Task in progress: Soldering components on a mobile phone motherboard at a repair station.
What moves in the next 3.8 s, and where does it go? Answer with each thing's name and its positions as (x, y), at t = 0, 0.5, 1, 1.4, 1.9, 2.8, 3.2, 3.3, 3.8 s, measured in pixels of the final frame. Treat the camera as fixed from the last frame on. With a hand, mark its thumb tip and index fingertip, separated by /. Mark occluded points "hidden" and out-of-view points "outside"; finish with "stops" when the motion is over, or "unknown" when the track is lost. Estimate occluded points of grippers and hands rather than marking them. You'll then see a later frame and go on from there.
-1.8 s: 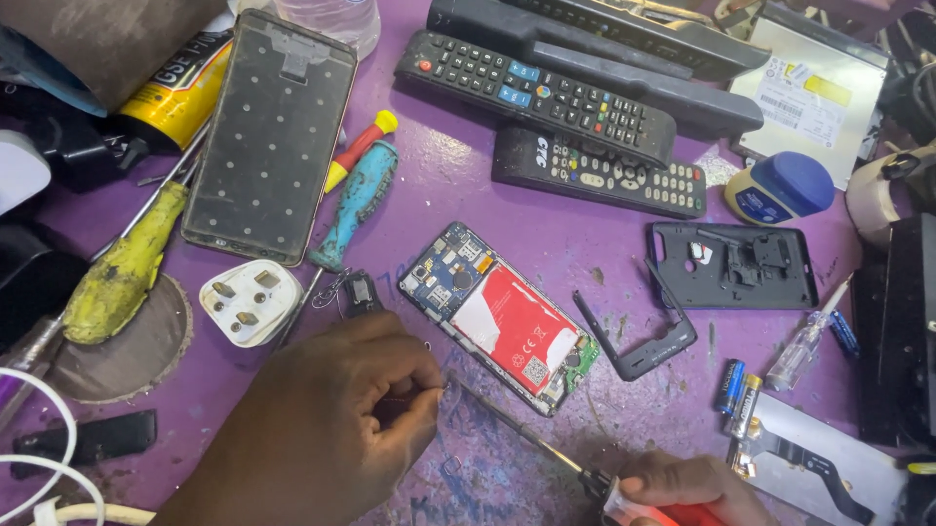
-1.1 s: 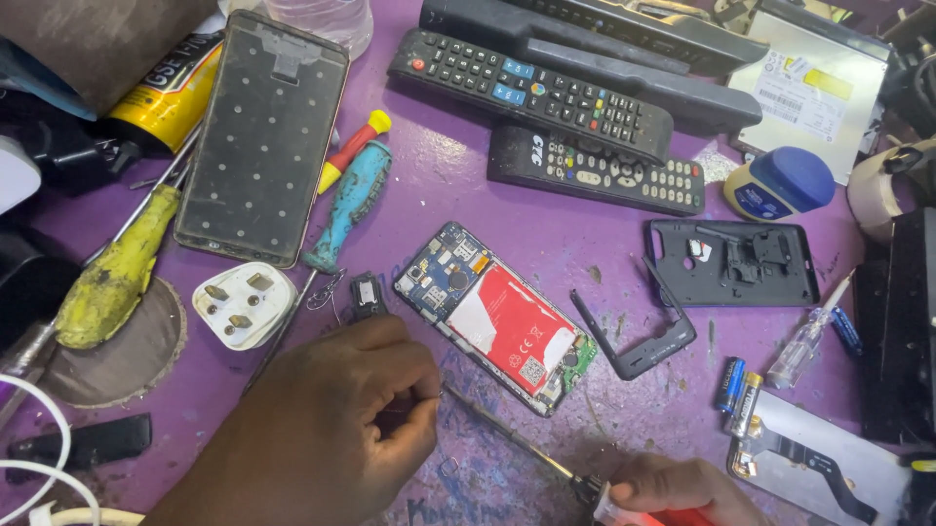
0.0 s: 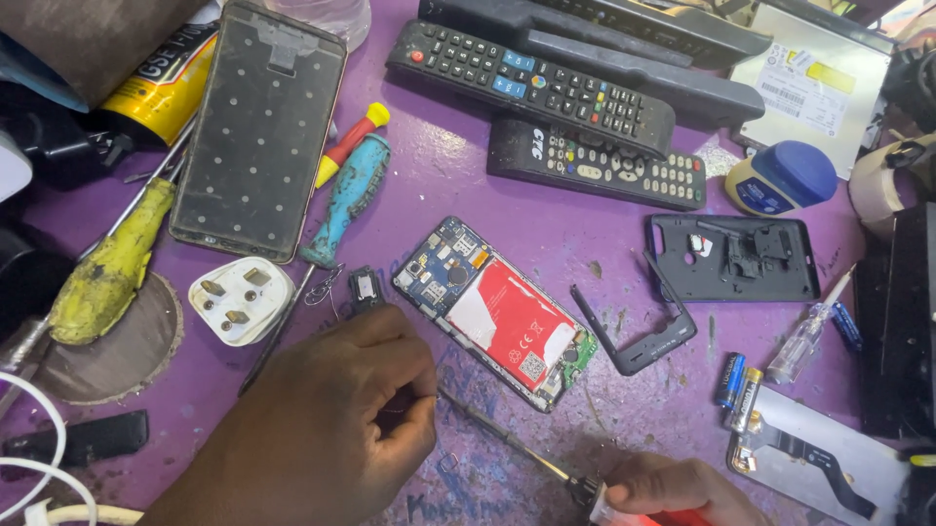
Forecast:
left hand: (416, 403)/(403, 418) (407, 425)/(396, 434) stops
right hand: (612, 489)/(614, 495) (626, 505)/(661, 512) (620, 494)/(554, 476) (619, 500)/(549, 475) (607, 501)/outside (608, 506)/(582, 501) (614, 506)/(552, 490) (611, 506)/(563, 491) (608, 506)/(560, 485)

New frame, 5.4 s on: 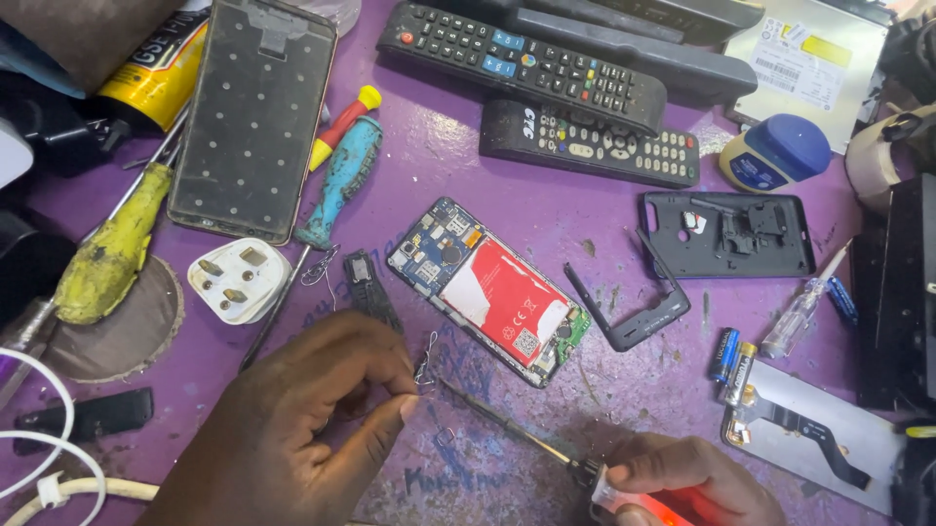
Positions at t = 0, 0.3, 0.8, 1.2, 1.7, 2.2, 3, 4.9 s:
soldering iron with glowing red handle: (582, 470) (585, 471) (596, 403) (604, 353) (613, 295) (648, 341) (624, 352) (736, 409)
opened phone with red battery: (487, 291) (487, 291) (487, 291) (487, 291) (484, 292) (522, 303) stops
twisted piece of solder wire: (426, 364) (423, 367) (411, 400) hidden hidden hidden hidden hidden
left hand: (407, 402)/(399, 407) (399, 392)/(400, 390) (384, 410)/(383, 407) (435, 429)/(430, 437) (462, 398)/(460, 392) (474, 383)/(466, 381) (514, 414)/(508, 408) (483, 373)/(450, 390)

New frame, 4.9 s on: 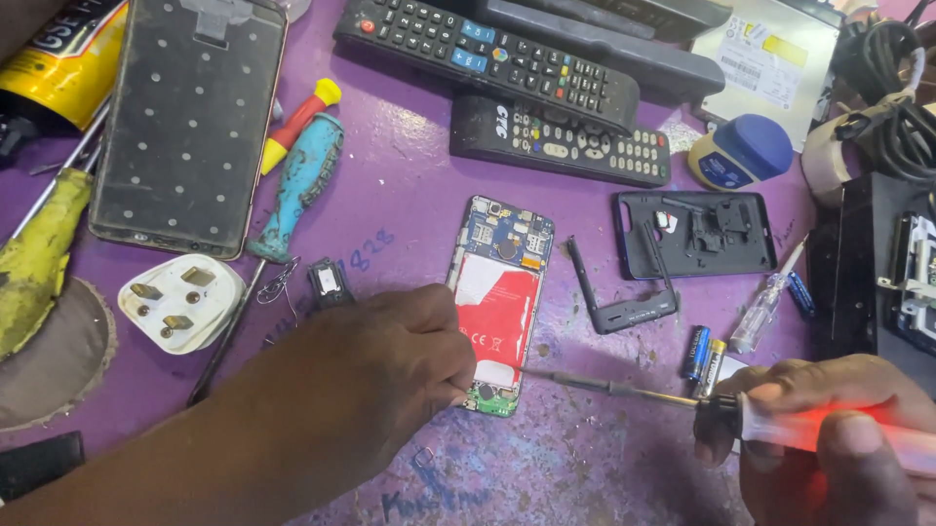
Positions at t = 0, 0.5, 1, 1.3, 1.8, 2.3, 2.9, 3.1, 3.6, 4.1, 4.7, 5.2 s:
soldering iron with glowing red handle: (717, 415) (670, 408) (667, 409) (664, 408) (655, 408) (648, 408) (646, 409) (645, 408) (653, 407) (667, 412) stops
left hand: (461, 386)/(426, 407) (454, 379)/(414, 400) (401, 386)/(406, 399) (388, 385)/(407, 397) (383, 381)/(407, 395) (384, 386)/(406, 394) (384, 385)/(411, 395) (383, 389)/(411, 395) (374, 389)/(411, 397) (385, 384)/(409, 393) (429, 373)/(419, 394) (450, 372)/(423, 395)
right hand: (841, 416)/(759, 390) (760, 413)/(702, 390) (756, 411)/(701, 393) (751, 415)/(698, 394) (740, 416)/(690, 396) (732, 416)/(678, 395) (727, 417)/(684, 392) (728, 417)/(684, 393) (737, 416)/(681, 395) (755, 416)/(701, 398) (759, 415)/(703, 400) (758, 423)/(697, 405)

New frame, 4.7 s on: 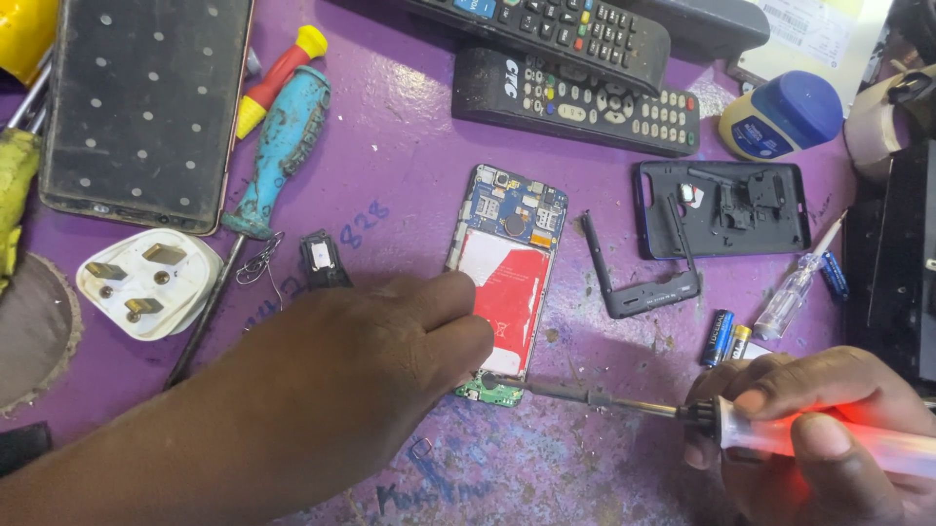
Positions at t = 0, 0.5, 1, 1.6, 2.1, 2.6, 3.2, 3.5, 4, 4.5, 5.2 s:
soldering iron with glowing red handle: (702, 418) (701, 421) (702, 418) (703, 423) (700, 421) (683, 428) (680, 429) (678, 430) (674, 428) (674, 428) (686, 428)
left hand: (431, 360)/(420, 384) (454, 360)/(424, 387) (460, 366)/(425, 383) (458, 376)/(421, 394) stops
right hand: (811, 424)/(742, 402) (809, 433)/(736, 408) (811, 428)/(733, 402) (812, 433)/(740, 413) (802, 436)/(739, 412) (779, 452)/(709, 426) (779, 457)/(708, 428) (776, 460)/(704, 432) (771, 460)/(700, 434) (771, 458)/(699, 433) (788, 453)/(716, 422)

